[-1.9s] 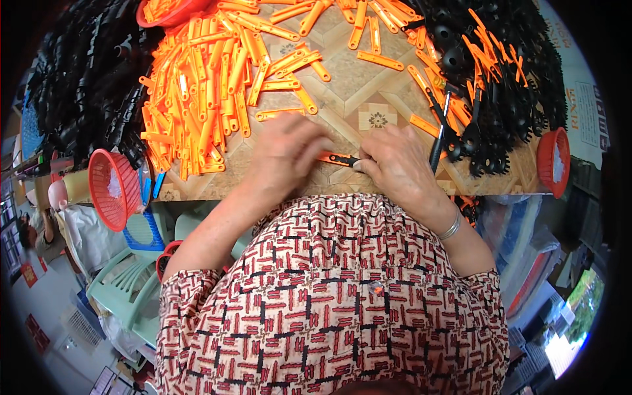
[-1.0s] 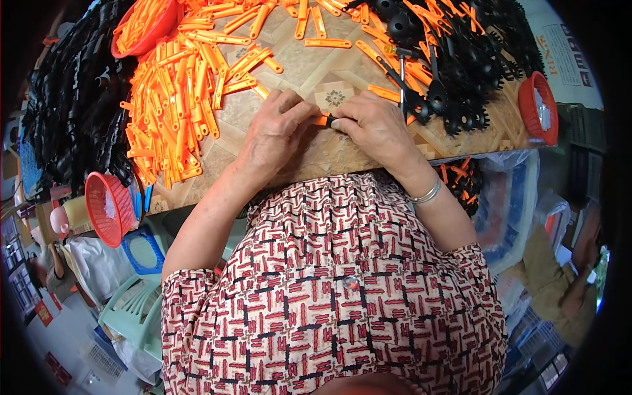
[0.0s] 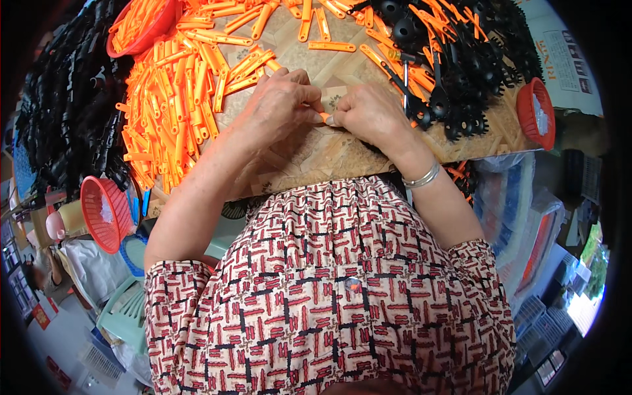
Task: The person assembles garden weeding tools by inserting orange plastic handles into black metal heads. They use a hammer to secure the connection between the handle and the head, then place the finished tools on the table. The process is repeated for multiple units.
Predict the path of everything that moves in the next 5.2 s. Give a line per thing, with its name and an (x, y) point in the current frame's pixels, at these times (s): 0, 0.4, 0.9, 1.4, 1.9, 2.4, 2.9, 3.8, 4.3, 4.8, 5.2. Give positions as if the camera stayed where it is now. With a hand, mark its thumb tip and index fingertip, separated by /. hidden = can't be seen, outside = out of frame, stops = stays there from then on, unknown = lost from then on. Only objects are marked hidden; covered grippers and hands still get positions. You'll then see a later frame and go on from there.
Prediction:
black toothed spoon with orange handle: (334, 120) (336, 123) (339, 122) (317, 97) (252, 55) (253, 41) (271, 50) outside outside (354, 13) (344, 37)
left hand: (315, 120)/(312, 110) (296, 130)/(298, 107) (304, 136)/(301, 111) (287, 97)/(286, 70) (215, 56)/(224, 32) (214, 26)/(226, 23) (205, 34)/(238, 13) outside outside outside (328, 24)/(337, 24)
right hand: (338, 115)/(350, 120) (339, 130)/(350, 129) (340, 129)/(338, 109) (315, 106)/(311, 78) (251, 68)/(245, 42) (261, 52)/(263, 38) (272, 62)/(262, 13) outside outside (348, 22)/(351, 3) (340, 44)/(343, 24)

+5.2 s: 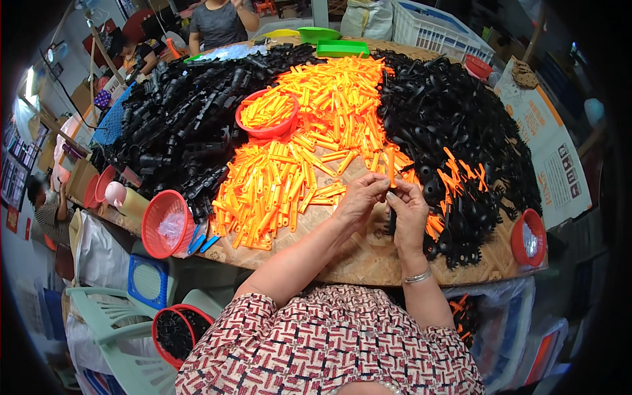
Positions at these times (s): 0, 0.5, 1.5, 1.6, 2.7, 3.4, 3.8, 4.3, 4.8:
black toothed spoon with orange handle: (392, 190) (419, 185) (386, 185) (385, 186) (457, 248) (441, 270) (374, 269) (371, 252) (371, 252)
black toothed spoon with orange handle: (419, 220) (419, 220) (419, 220) (419, 220) (419, 220) (419, 220) (419, 220) (394, 209) (410, 220)
small hammer with black grip: (423, 231) (423, 231) (423, 231) (423, 231) (423, 231) (422, 241) (395, 214) (387, 220) (387, 220)
left hand: (385, 179)/(390, 180) (376, 183)/(382, 183) (373, 152)/(391, 160) (370, 152)/(389, 158) (386, 200)/(392, 202) (407, 265)/(409, 252) (364, 223)/(365, 211) (381, 193)/(380, 185) (378, 192)/(381, 181)
right hand: (388, 194)/(393, 181) (422, 184)/(419, 174) (395, 175)/(385, 171) (395, 174)/(384, 171) (462, 241)/(452, 238) (439, 267)/(437, 256) (373, 272)/(370, 261) (390, 214)/(396, 208) (403, 230)/(411, 225)

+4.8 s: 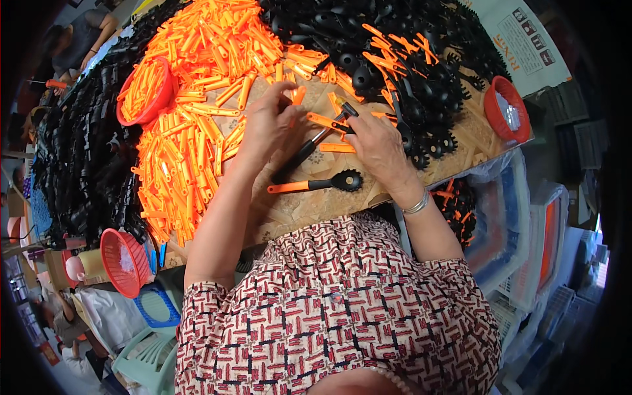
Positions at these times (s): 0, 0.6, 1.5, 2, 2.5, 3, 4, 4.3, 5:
black toothed spoon with orange handle: (346, 129) (331, 136) (331, 142) (334, 192) (319, 217) (307, 208) (303, 200) stops
small hammer with black grip: (311, 145) (311, 145) (311, 145) (311, 145) (311, 145) (312, 143) (197, 154) (200, 164) (200, 164)
orange plastic handle half: (297, 96) (304, 119) (310, 130) (318, 188) (307, 216) (285, 209) (275, 199) stops
left hand: (299, 107)/(297, 91) (306, 118)/(296, 105) (307, 129)/(303, 107) (305, 190)/(307, 183) (300, 224)/(302, 213) (279, 214)/(281, 200) (201, 173)/(195, 164) (237, 154)/(230, 140) (245, 145)/(255, 144)
right hand: (349, 137)/(355, 128) (326, 141)/(325, 126) (329, 142)/(330, 135) (334, 194)/(329, 186) (326, 220)/(328, 219) (347, 132)/(343, 119) (294, 89)/(295, 77) (289, 108)/(289, 100) (324, 63)/(319, 60)

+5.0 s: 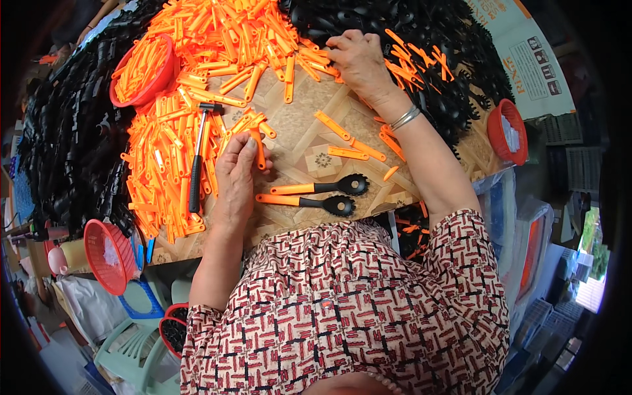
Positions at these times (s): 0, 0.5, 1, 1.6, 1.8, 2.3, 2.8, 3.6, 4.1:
black toothed spoon head: hidden (320, 94) (322, 170) (322, 194) (322, 198) (405, 157) (382, 158) (359, 151) (352, 154)
orange plastic handle half: (258, 150) (253, 129) (271, 168) (289, 199) (288, 200) (383, 131) (354, 141) (338, 140) (334, 146)
orange plastic handle half: (333, 125) (333, 125) (333, 125) (333, 125) (333, 125) (333, 125) (323, 129) (321, 102) (337, 139)
left hand: (249, 138)/(259, 138) (250, 135)/(253, 128) (267, 175)/(271, 162) (279, 200)/(289, 190) (282, 194)/(287, 185) (308, 132)/(315, 117) (301, 127)/(310, 119) (330, 106)/(330, 94) (326, 136)/(324, 136)
right hand: (336, 61)/(331, 58) (306, 60)/(294, 66) (299, 151)/(294, 159) (298, 185)/(298, 192) (299, 189)/(301, 195) (397, 154)/(390, 140) (381, 163)/(383, 148) (361, 158)/(365, 149) (354, 160)/(356, 150)

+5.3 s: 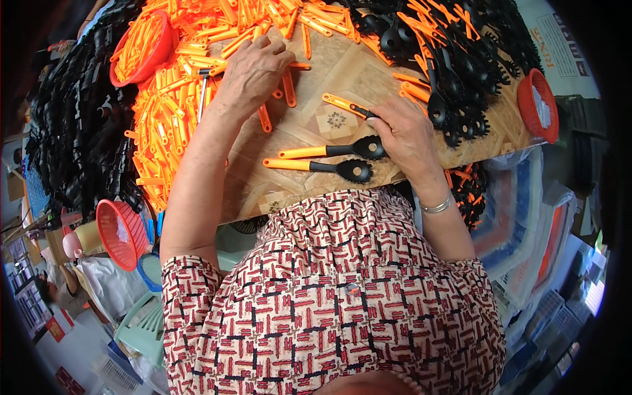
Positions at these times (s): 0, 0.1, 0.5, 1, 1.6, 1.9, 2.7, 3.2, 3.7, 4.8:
black toothed spoon head: (368, 115) (367, 115) (369, 115) (373, 117) (363, 112) (369, 109) (355, 121) (354, 130) (359, 138) (337, 141)
orange plastic handle half: (294, 65) (298, 63) (340, 92) (344, 102) (350, 107) (357, 106) (334, 121) (334, 131) (327, 137) (301, 133)
left hand: (275, 69)/(288, 59) (282, 64)/(293, 54) (346, 90)/(339, 79) (345, 96)/(334, 90) (347, 103)/(336, 94) (348, 106)/(353, 93) (319, 129)/(322, 113) (322, 142)/(321, 123) (315, 151)/(310, 130) (303, 139)/(306, 125)
right hand: (375, 121)/(375, 112) (374, 122)/(374, 112) (371, 121)/(371, 111) (373, 121)/(372, 110) (370, 125)/(366, 119) (369, 114)/(366, 100) (360, 128)/(362, 120) (354, 132)/(361, 127) (356, 145)/(352, 121) (331, 149)/(329, 129)

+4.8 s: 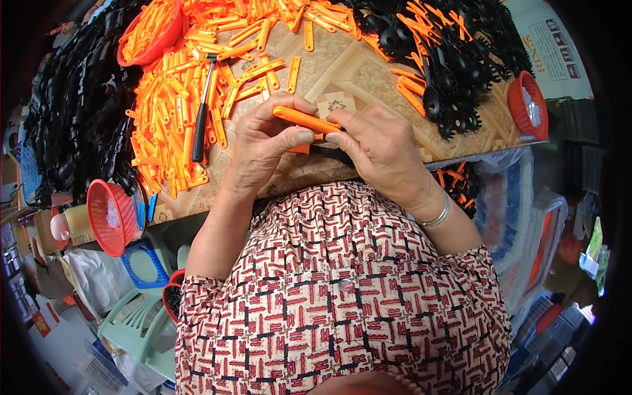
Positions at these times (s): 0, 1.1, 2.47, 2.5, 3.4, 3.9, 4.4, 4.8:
black toothed spoon with orange handle: (332, 142) (332, 142) (332, 142) (332, 142) (332, 142) (342, 89) (400, 116) (399, 135)
black toothed spoon with orange handle: (317, 150) (317, 150) (317, 150) (317, 150) (317, 150) (326, 104) (375, 110) (386, 117)
black toothed spoon head: (342, 129) (382, 171) (374, 170) (374, 168) hidden hidden hidden hidden
small hammer with black grip: (203, 104) (177, 72) (315, 144) (312, 138) (251, 125) (310, 121) (325, 106) (321, 130)
orange plastic handle half: (297, 148) (297, 148) (297, 148) (297, 148) (297, 148) (297, 105) (354, 91) (380, 90)
orange plastic handle half: (306, 119) (349, 130) (356, 124) (358, 126) hidden hidden hidden hidden
left hand: (308, 125)/(311, 112) (179, 88)/(166, 85) (304, 157)/(313, 134) (301, 154)/(308, 132) (247, 143)/(249, 124) (305, 133)/(305, 118) (319, 114)/(322, 100) (313, 142)/(313, 128)
right hand: (335, 138)/(334, 117) (364, 146)/(357, 138) (366, 143)/(378, 140) (365, 142)/(378, 139) (446, 121)/(449, 116) (360, 94)/(364, 89) (405, 128)/(410, 124) (398, 143)/(392, 138)

